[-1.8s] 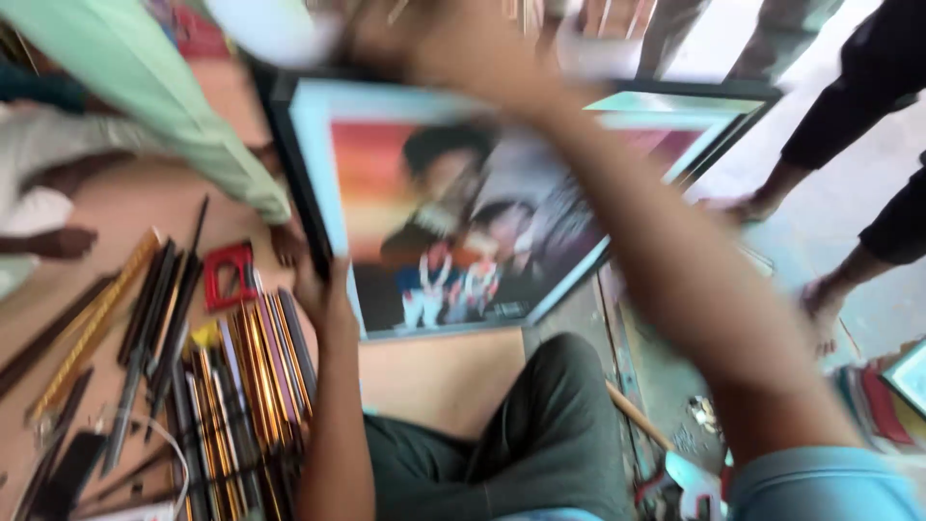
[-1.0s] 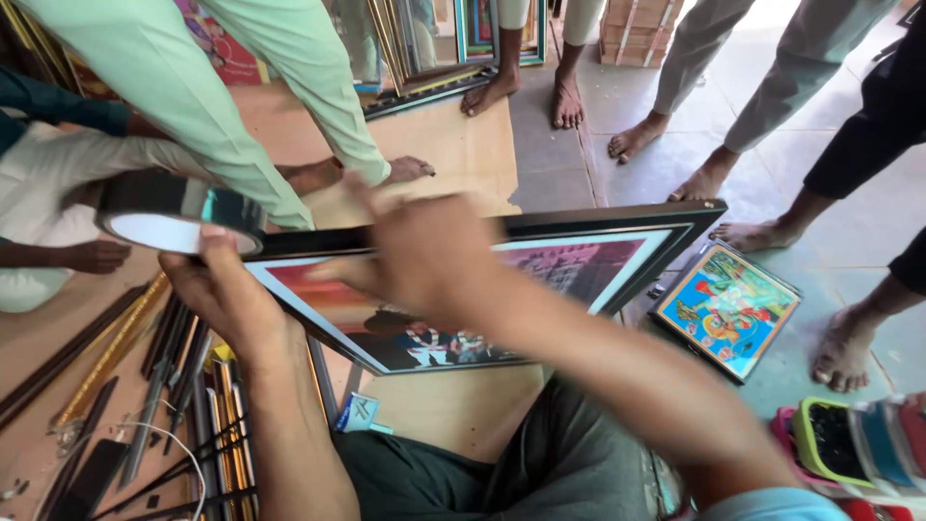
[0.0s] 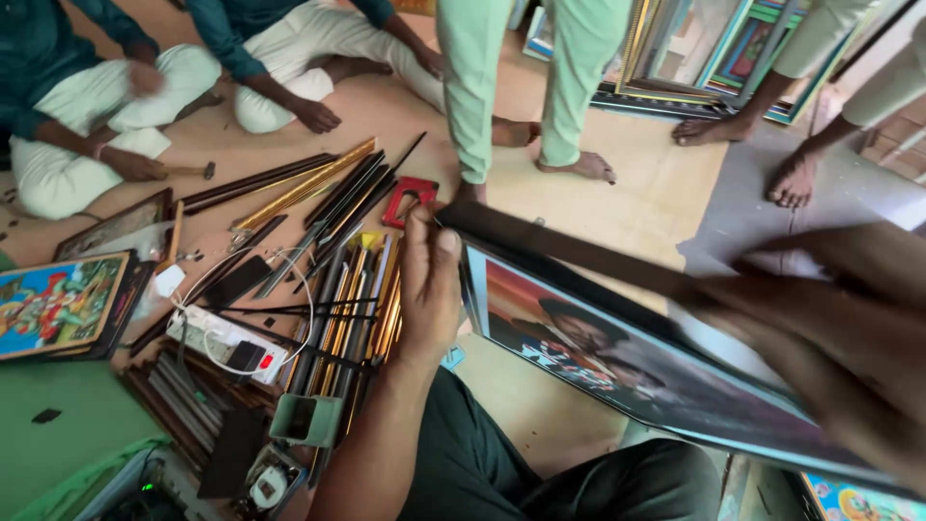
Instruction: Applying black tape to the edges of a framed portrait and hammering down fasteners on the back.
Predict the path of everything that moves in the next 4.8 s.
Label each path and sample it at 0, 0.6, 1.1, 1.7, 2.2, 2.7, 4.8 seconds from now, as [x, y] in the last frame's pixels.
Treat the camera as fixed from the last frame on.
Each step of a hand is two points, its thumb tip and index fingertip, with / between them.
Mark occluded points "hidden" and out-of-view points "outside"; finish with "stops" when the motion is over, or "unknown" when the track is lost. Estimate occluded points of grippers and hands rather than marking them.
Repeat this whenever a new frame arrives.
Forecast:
black-framed portrait: [608, 347] [606, 345] [613, 344] [699, 361] [716, 382] [699, 386] [659, 337]
roll of black tape: [767, 311] hidden hidden [907, 350] outside outside hidden
left hand: [446, 229]/[454, 208] [451, 242]/[457, 217] [462, 216]/[475, 233] [638, 308]/[637, 250] [615, 313]/[598, 257] [580, 317]/[580, 264] [471, 178]/[466, 200]
right hand: [709, 312]/[703, 266] [709, 385]/[639, 298] [694, 396]/[649, 306] [788, 344]/[774, 314] outside outside unknown

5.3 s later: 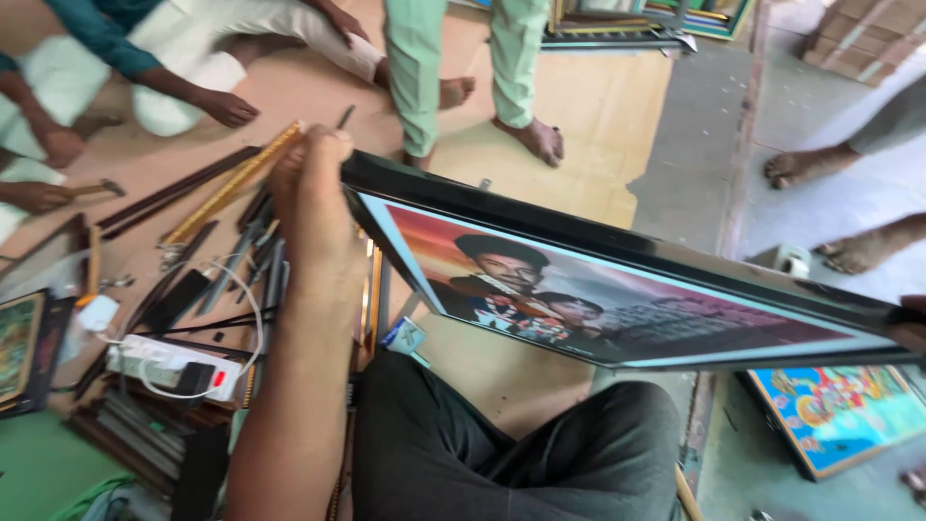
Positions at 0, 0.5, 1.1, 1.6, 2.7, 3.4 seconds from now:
black-framed portrait: [579, 287] [562, 279] [569, 289] [572, 293] [536, 296] [564, 274]
left hand: [337, 135]/[333, 170] [336, 128]/[328, 168] [339, 132]/[341, 167] [335, 137]/[341, 166] [301, 140]/[334, 82] [296, 122]/[330, 152]

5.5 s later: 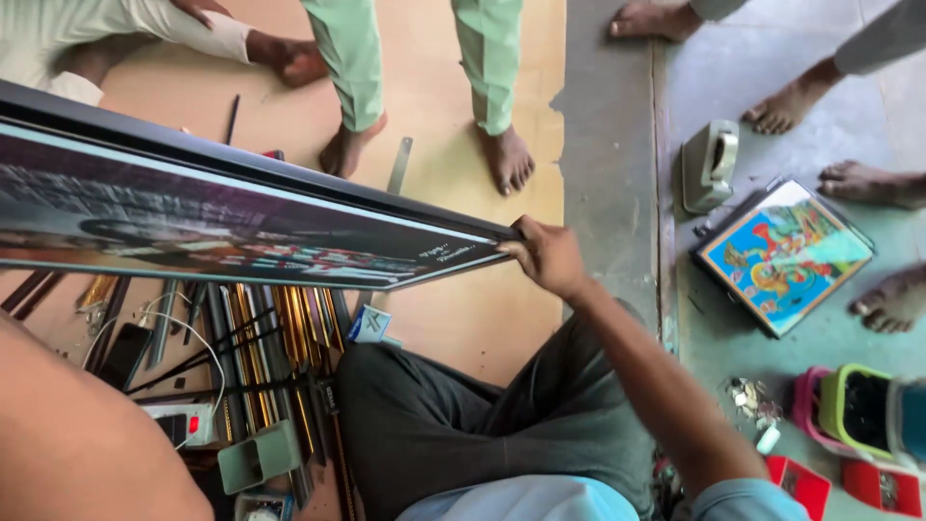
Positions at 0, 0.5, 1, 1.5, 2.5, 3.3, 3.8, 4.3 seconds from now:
black-framed portrait: [246, 217] [455, 216] [436, 255] [420, 250] [395, 246] [484, 239] [474, 242] [477, 237]
roll of black tape: hidden [120, 150] [205, 186] [232, 211] hidden [593, 126] [820, 177] [798, 203]
right hand: [498, 248]/[519, 239] [690, 195]/[723, 185] [616, 225]/[637, 194] [235, 206]/[207, 185] [424, 237]/[366, 218] [566, 159]/[557, 145] [765, 189]/[771, 173] [757, 214]/[760, 200]

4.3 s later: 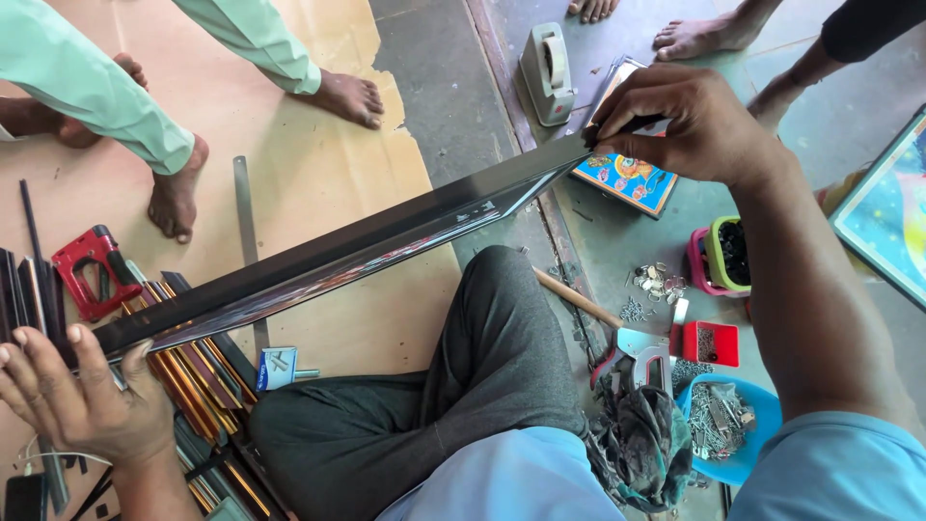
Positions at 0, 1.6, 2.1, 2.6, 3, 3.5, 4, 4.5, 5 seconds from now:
black-framed portrait: [362, 249] hidden [325, 277] [318, 276] [284, 296] [266, 323] [270, 330] [243, 340] [243, 336]
left hand: [144, 352]/[79, 328] [174, 309]/[73, 295] outside outside outside outside/[4, 355] outside/[15, 346] outside outside

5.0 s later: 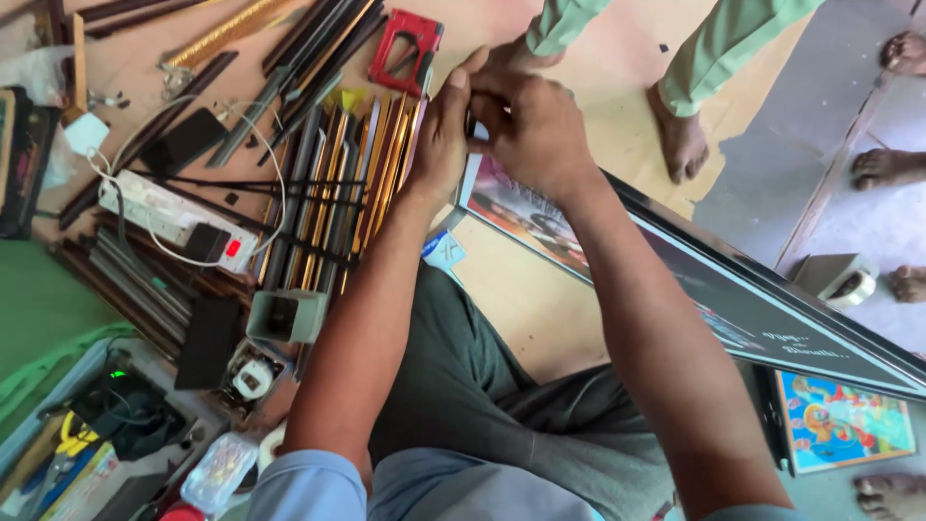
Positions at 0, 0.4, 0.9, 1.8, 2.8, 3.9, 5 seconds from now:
black-framed portrait: [658, 275] [652, 259] [666, 249] [853, 270] [735, 287] [814, 299] [726, 249]
left hand: [454, 80]/[483, 56] [439, 74]/[455, 80] [424, 40]/[419, 40] [814, 197]/[777, 158] [531, 30]/outside outside [633, 141]/[656, 34]
right hand: [478, 110]/[469, 89] [547, 155]/[556, 118] outside outside outside [912, 165]/[797, 92] outside

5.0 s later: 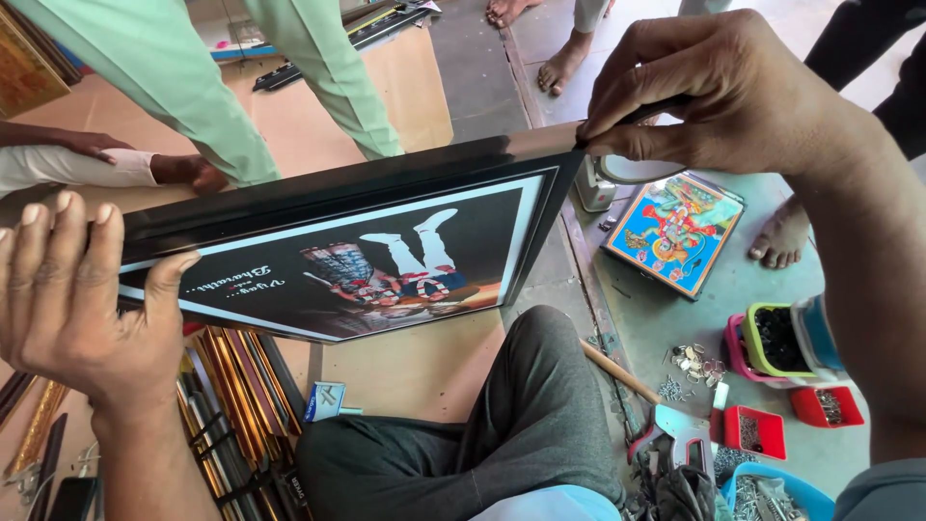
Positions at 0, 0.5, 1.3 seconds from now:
black-framed portrait: [354, 253] [329, 261] [368, 247]
roll of black tape: [641, 145] [617, 137] hidden
left hand: [184, 265]/[109, 216] [546, 171]/[514, 110] [140, 189]/[90, 166]
right hand: [604, 156]/[589, 133] [578, 140]/[589, 109] [607, 124]/[596, 102]

